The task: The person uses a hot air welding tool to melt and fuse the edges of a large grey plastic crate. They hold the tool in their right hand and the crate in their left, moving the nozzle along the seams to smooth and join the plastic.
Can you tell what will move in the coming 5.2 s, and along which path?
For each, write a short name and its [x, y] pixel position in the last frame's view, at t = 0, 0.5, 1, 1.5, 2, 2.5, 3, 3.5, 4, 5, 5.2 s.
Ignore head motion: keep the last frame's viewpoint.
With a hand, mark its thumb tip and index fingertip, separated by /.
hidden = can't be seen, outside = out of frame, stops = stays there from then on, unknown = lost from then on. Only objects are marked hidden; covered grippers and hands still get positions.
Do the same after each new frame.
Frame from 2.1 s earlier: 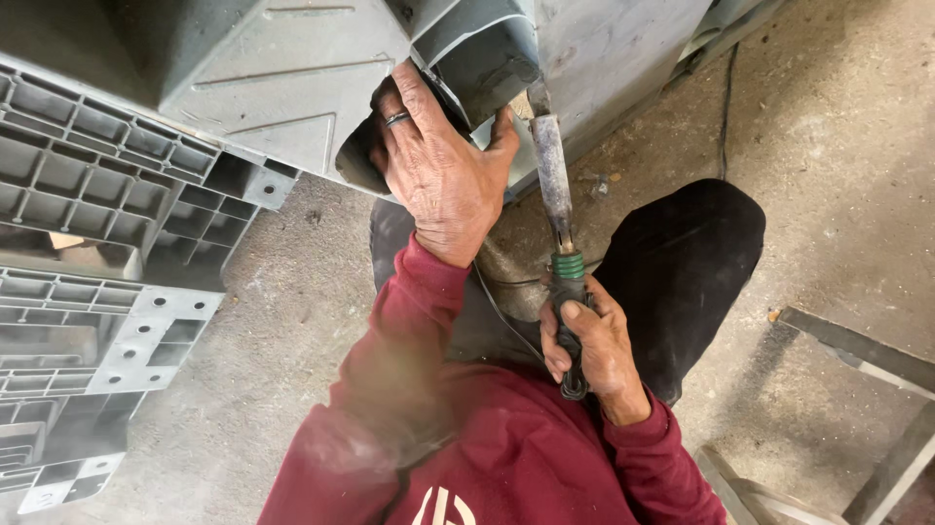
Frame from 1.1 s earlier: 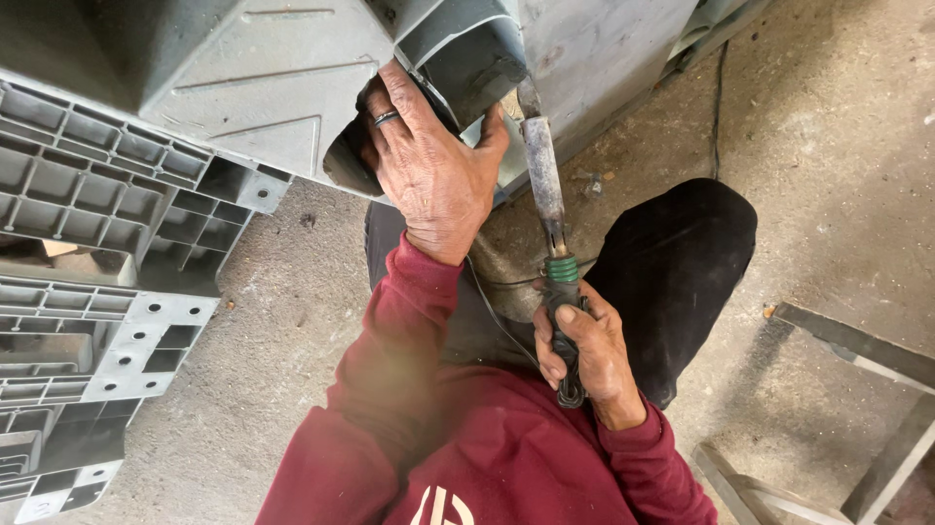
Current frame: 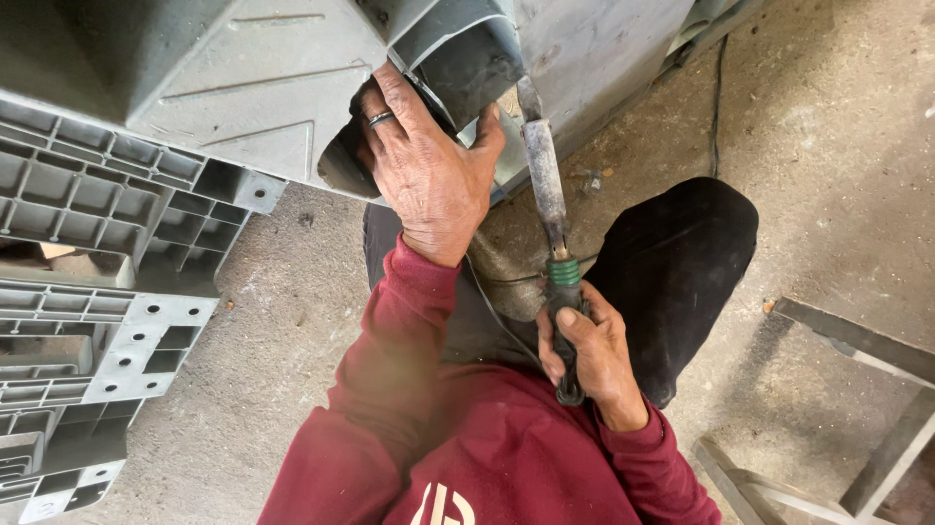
plastic welding iron with green and black handle: [560, 249] [600, 211] [614, 198] [612, 199] [613, 202] [614, 205] [625, 208] [636, 218] [584, 247] [557, 227] [558, 226]
left hand: [491, 112]/[373, 62] [492, 116]/[372, 58] [497, 115]/[377, 59] [603, 255]/[602, 245] [633, 266]/[635, 239] [635, 268]/[637, 244] [585, 253]/[572, 222] [496, 120]/[397, 70] [494, 106]/[397, 44] [493, 102]/[386, 49] [493, 103]/[386, 47]
right hand: [564, 310]/[543, 288] [606, 264]/[640, 222] [618, 247]/[652, 211] [615, 248]/[648, 209] [620, 251]/[649, 214] [621, 252]/[652, 215] [631, 261]/[668, 224] [642, 276]/[682, 240] [597, 289]/[573, 280] [567, 264]/[557, 241] [565, 264]/[557, 240]

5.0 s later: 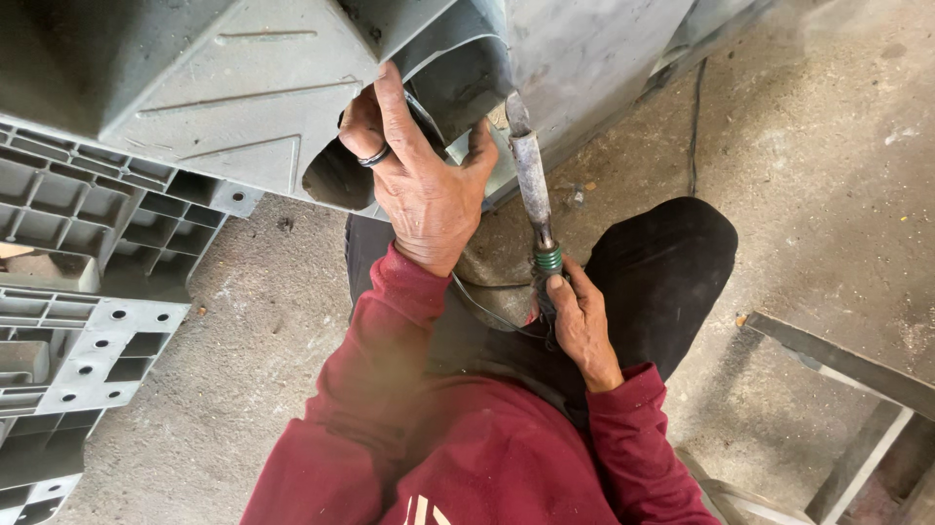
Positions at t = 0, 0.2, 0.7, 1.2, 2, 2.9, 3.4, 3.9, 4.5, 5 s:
plastic welding iron with green and black handle: [544, 241] [544, 239] [544, 237] [602, 262] [575, 230] [575, 207] [544, 205] [567, 225] [565, 220] [558, 201]
left hand: [482, 120]/[375, 70] [482, 121]/[375, 68] [485, 120]/[379, 66] [475, 116]/[378, 64] [443, 108]/[359, 57] [437, 107]/[362, 62] [439, 108]/[353, 57] [437, 107]/[357, 60] [441, 111]/[355, 61] [423, 120]/[348, 63]
right hand: [552, 278]/[543, 254] [551, 278]/[543, 253] [552, 274]/[541, 252] [617, 310]/[613, 270] [615, 347]/[623, 253] [642, 331]/[639, 239] [592, 327]/[595, 239] [625, 358]/[625, 263] [627, 342]/[626, 256] [614, 312]/[621, 226]

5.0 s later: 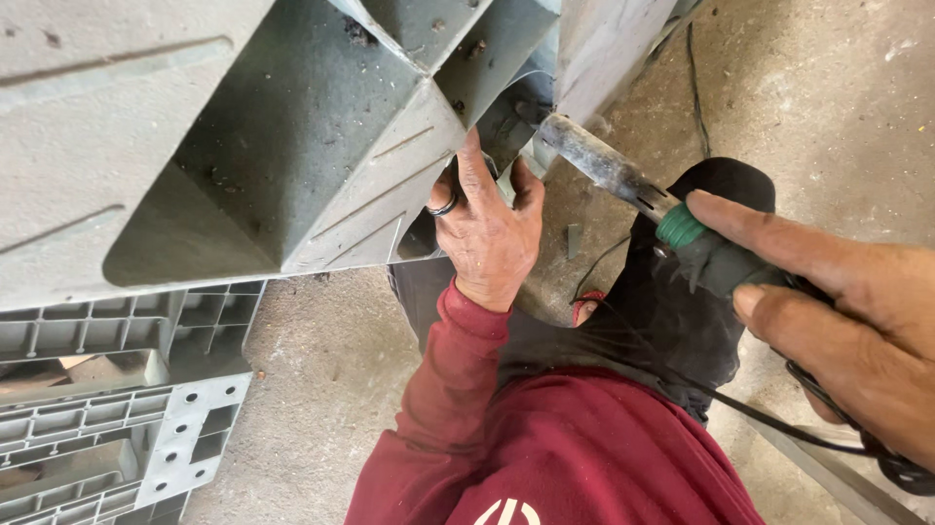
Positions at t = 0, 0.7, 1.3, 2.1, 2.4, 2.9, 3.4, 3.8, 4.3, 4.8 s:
plastic welding iron with green and black handle: [666, 213] [659, 230] [662, 224] [691, 256] [710, 303] [600, 303] [595, 294] [591, 301] [587, 303] [585, 308]
left hand: [515, 163]/[459, 129] [470, 195]/[434, 156] [472, 194]/[435, 159] [479, 199]/[454, 172] [552, 323]/[527, 303] [616, 368]/[620, 348] [605, 372]/[620, 356] [601, 367]/[614, 356] [596, 368]/[605, 359] [599, 373]/[605, 358]
right hand: [756, 302]/[731, 224] [739, 315]/[710, 235] [745, 307]/[701, 226] [792, 336]/[747, 265] [785, 399]/[759, 319] [626, 389]/[648, 311] [616, 388]/[621, 295] [608, 390]/[616, 301] [608, 396]/[620, 310] [606, 396]/[616, 312]

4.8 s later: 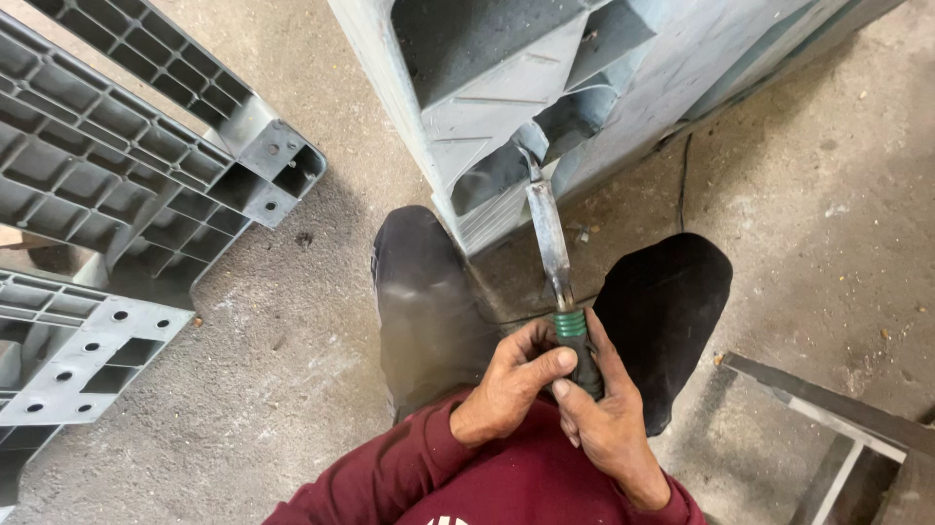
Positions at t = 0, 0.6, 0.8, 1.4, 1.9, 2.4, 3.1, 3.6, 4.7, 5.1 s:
plastic welding iron with green and black handle: [565, 303] [593, 298] [608, 292] [719, 228] [774, 254] [805, 229] [820, 223] [769, 234] [788, 167] [770, 205]
left hand: [566, 357]/[572, 350] [498, 265]/[477, 232] [463, 201]/[436, 177] [542, 39]/outside [519, 39]/outside [502, 45]/outside [510, 6]/outside [574, 77]/[569, 46] [591, 75]/[581, 64] [566, 122]/[558, 113]
right hand: [561, 389]/[588, 319] [575, 375]/[576, 310] [588, 364]/[602, 296] [707, 335]/[768, 248] [773, 358]/[819, 274] [838, 332]/[837, 257] [853, 325]/[865, 254] [802, 355]/[838, 242] [828, 227]/[823, 200] [804, 252]/[799, 255]

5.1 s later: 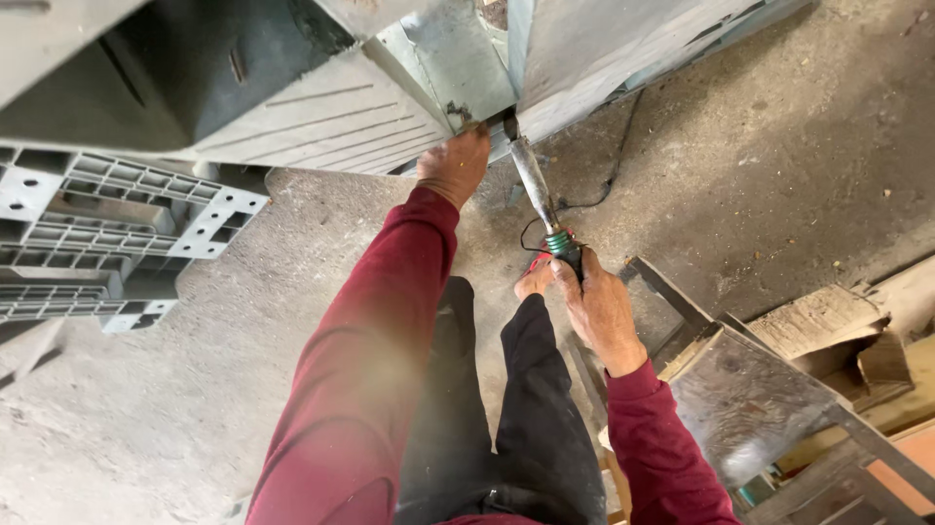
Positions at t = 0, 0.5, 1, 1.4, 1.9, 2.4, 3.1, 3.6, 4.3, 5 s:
plastic welding iron with green and black handle: [555, 229] [554, 231] [551, 235] [550, 241] [543, 244] [533, 262] [527, 235] [533, 242] [537, 244] [528, 253]
left hand: [476, 141]/[475, 131] [472, 147]/[470, 136] [473, 150]/[472, 135] [473, 150]/[471, 137] [477, 149]/[474, 134] [472, 174]/[481, 142] [565, 139]/[516, 40] [560, 119]/[565, 105] [549, 125]/[561, 114] [562, 124]/[556, 112]
right hand: [556, 262]/[573, 259] [557, 268]/[576, 264] [553, 271]/[570, 271] [553, 277]/[568, 277] [545, 276]/[548, 282] [525, 311]/[516, 299] [540, 280]/[511, 273] [545, 287]/[520, 279] [549, 289]/[522, 280] [530, 296]/[511, 288]

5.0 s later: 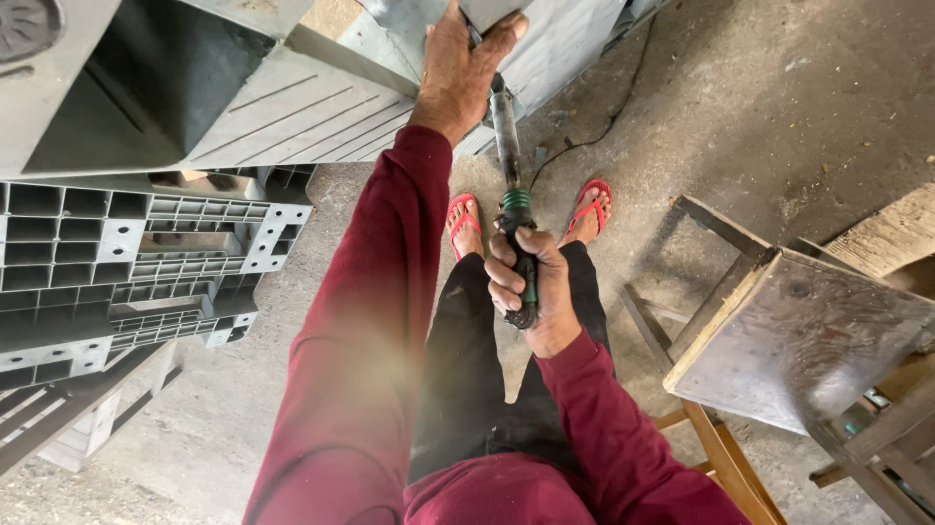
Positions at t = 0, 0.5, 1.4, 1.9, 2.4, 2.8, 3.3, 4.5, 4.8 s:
plastic welding iron with green and black handle: [514, 185] [515, 174] [521, 167] [521, 173] [553, 211] [563, 165] [576, 148] [514, 173] [515, 176]
left hand: [522, 33]/[516, 23] [523, 36]/[518, 20] [519, 39]/[523, 25] [532, 42]/[533, 24] [532, 26]/[540, 16] [502, 49]/[515, 4] [495, 41]/[513, 11] [471, 51]/[508, 13] [481, 55]/[515, 22]
right hand: [525, 230]/[506, 227] [531, 221]/[507, 220] [540, 213]/[510, 211] [543, 220]/[518, 223] [548, 262]/[562, 240] [582, 218]/[597, 183] [606, 200]/[611, 151] [545, 212]/[519, 233] [546, 217]/[518, 237]

